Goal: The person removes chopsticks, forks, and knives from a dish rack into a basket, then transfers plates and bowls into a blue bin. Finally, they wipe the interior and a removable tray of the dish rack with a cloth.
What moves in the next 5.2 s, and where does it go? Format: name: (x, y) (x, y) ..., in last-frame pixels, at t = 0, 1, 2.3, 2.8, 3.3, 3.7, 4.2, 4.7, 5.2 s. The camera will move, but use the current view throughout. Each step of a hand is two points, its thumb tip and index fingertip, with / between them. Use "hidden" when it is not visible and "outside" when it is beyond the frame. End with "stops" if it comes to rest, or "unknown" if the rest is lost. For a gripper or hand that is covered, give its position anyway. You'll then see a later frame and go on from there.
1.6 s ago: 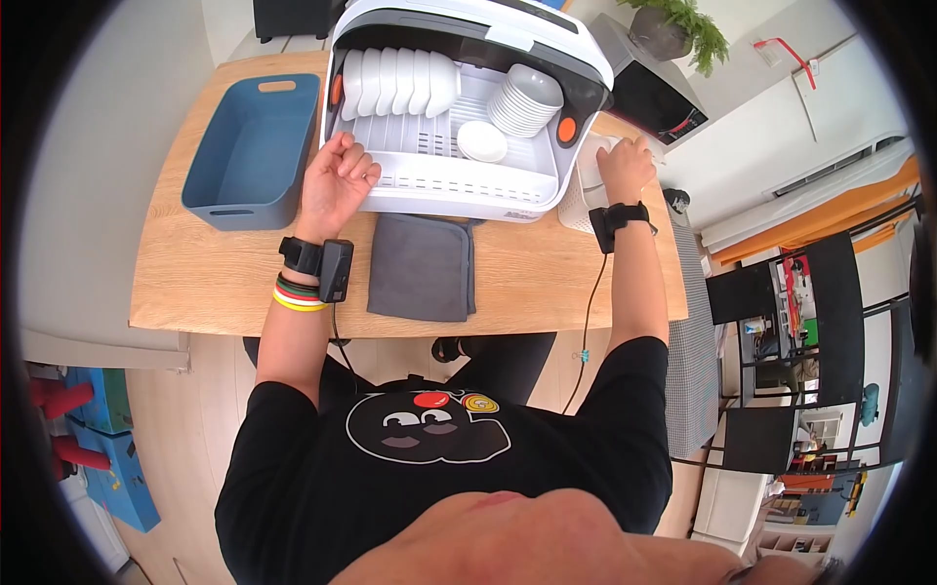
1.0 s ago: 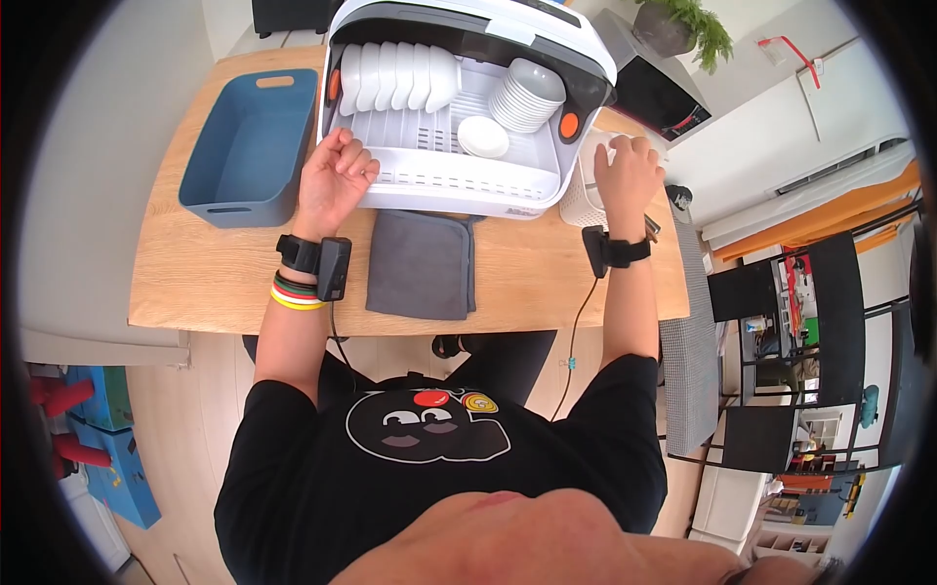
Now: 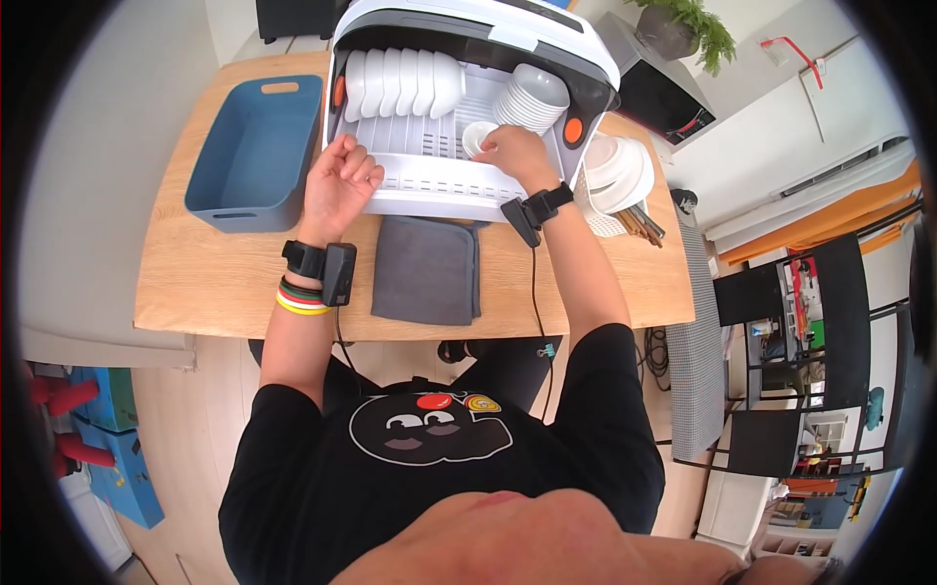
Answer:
small round white saucer: (479, 139) (533, 137) hidden hidden hidden hidden hidden hidden hidden
right hand: (476, 162)/(487, 153) (555, 154)/(558, 149) (610, 139)/(611, 137) (594, 142)/(605, 135) (602, 154)/(605, 154) (606, 158)/(607, 157) (638, 122)/(643, 122) (510, 162)/(506, 152) (505, 165)/(502, 155)

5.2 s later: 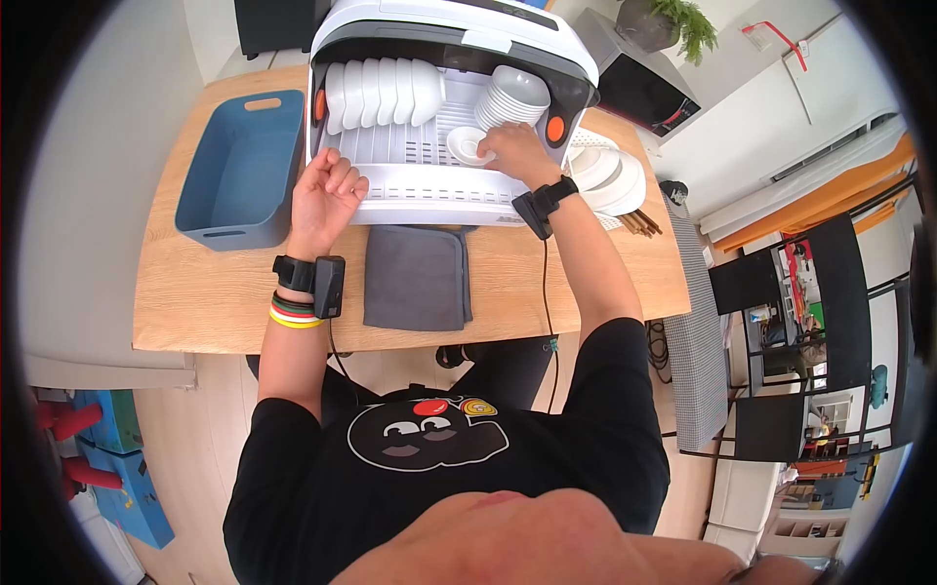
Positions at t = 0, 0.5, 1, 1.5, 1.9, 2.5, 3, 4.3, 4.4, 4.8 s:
small round white saucer: (468, 145) (469, 139) (527, 143) (610, 134) (590, 133) (583, 135) hidden (583, 149) stops
right hand: (489, 168)/(486, 158) (483, 150)/(487, 152) (559, 154)/(555, 150) (621, 139)/(618, 142) (590, 134)/(591, 133) (577, 146)/(584, 147) (577, 151)/(584, 150) (496, 177)/(491, 169) stops

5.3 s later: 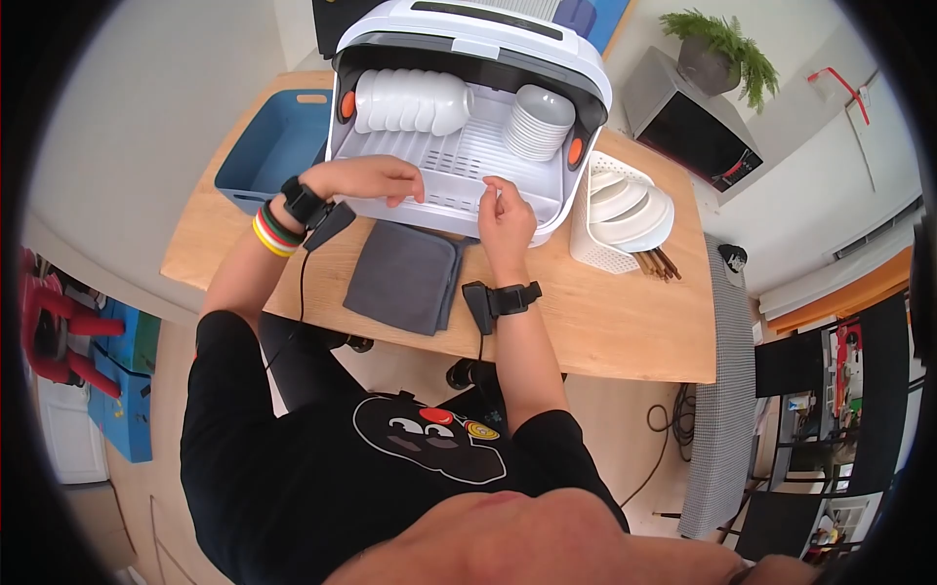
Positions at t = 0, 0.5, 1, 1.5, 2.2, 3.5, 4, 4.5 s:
shallow squarish white bowl: (546, 105) (546, 105) (548, 108) (545, 107) (472, 145) (283, 175) stops
left hand: (418, 187)/(417, 199) (521, 116)/(531, 99) (529, 126)/(530, 119) (536, 118)/(532, 111) (443, 136)/(443, 138) (270, 184)/(263, 189) (271, 172)/(267, 183) (417, 133)/(403, 135)

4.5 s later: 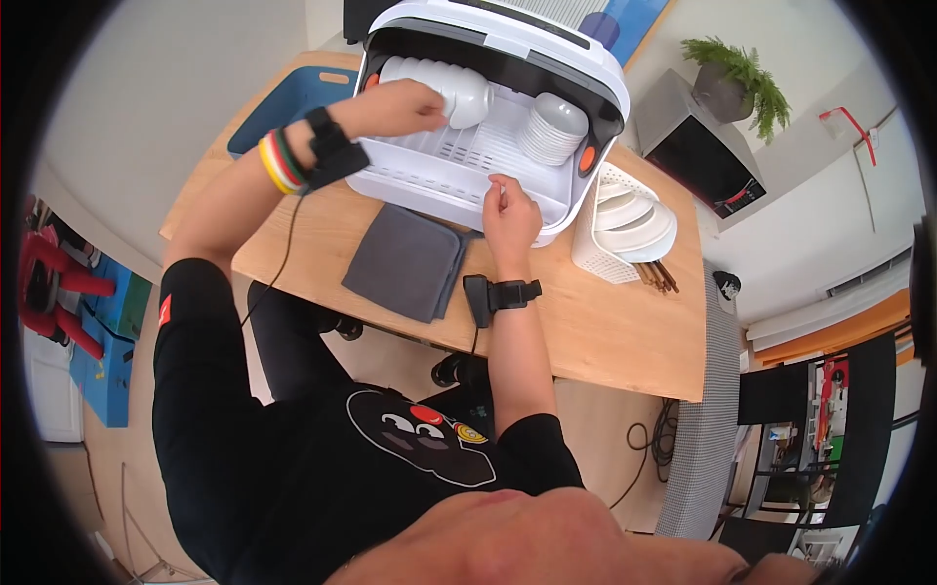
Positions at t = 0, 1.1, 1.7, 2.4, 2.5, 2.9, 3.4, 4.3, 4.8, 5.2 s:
shallow squarish white bowl: (561, 114) (565, 115) (568, 115) (287, 121) (286, 132) (296, 141) (295, 148) stops
left hand: (440, 120)/(425, 120) (544, 125)/(546, 123) (549, 106)/(550, 103) (269, 120)/(274, 119) (267, 128)/(270, 126) (272, 147)/(278, 143) (267, 158)/(274, 156) (325, 131)/(322, 140) (472, 141)/(479, 138) (534, 132)/(550, 114)

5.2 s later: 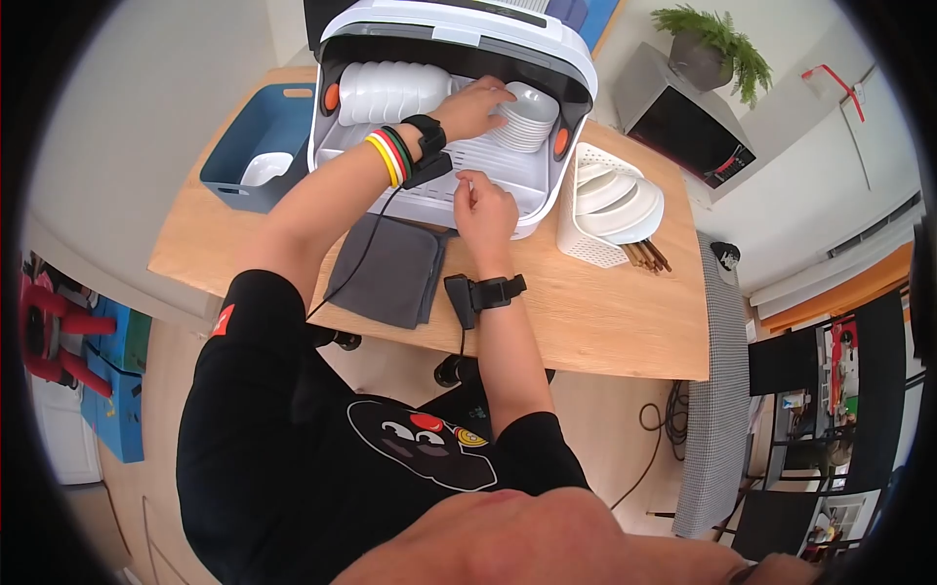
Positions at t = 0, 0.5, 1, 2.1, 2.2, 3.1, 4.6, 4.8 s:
shallow squarish white bowl: (533, 104) (532, 103) (531, 105) (279, 141) (270, 139) (265, 164) (260, 171) (260, 171)
left hand: (501, 121)/(516, 100) (510, 116)/(513, 112) (515, 115)/(516, 111) (250, 133)/(256, 142) (243, 134)/(250, 141) (250, 167)/(247, 187) (491, 118)/(505, 106) (505, 114)/(515, 109)

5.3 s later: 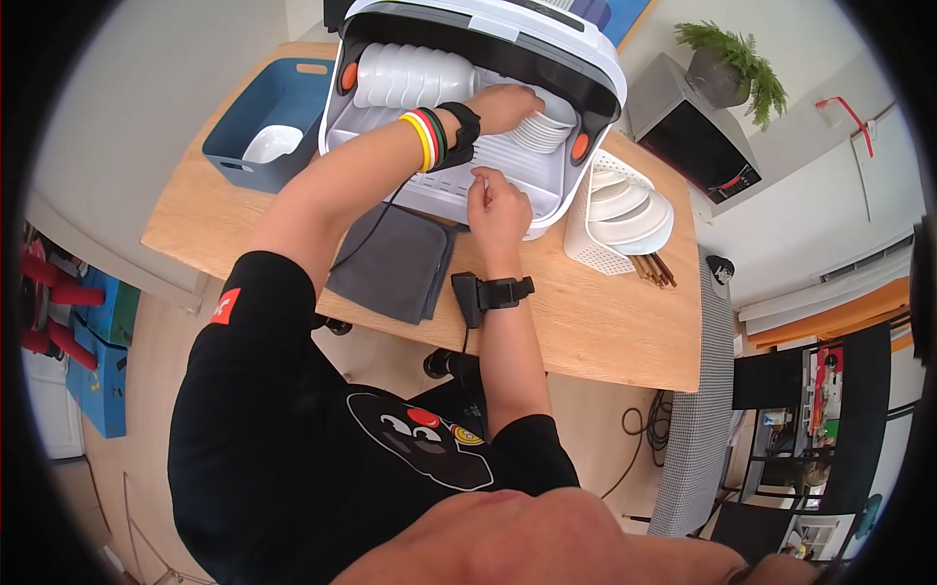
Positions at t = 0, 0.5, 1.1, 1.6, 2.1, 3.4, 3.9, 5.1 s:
shallow squarish white bowl: (553, 110) (542, 97) (263, 122) (266, 140) stops
shallow squarish white bowl: hidden hidden (542, 108) (542, 108) (542, 108) (542, 108) (550, 109) (498, 133)
left hand: (531, 113)/(534, 112) (520, 83)/(523, 85) (242, 121)/(247, 123) (253, 146)/(249, 148) (254, 146)/(249, 161) (449, 144)/(440, 141) (527, 126)/(535, 119) (474, 116)/(476, 118)

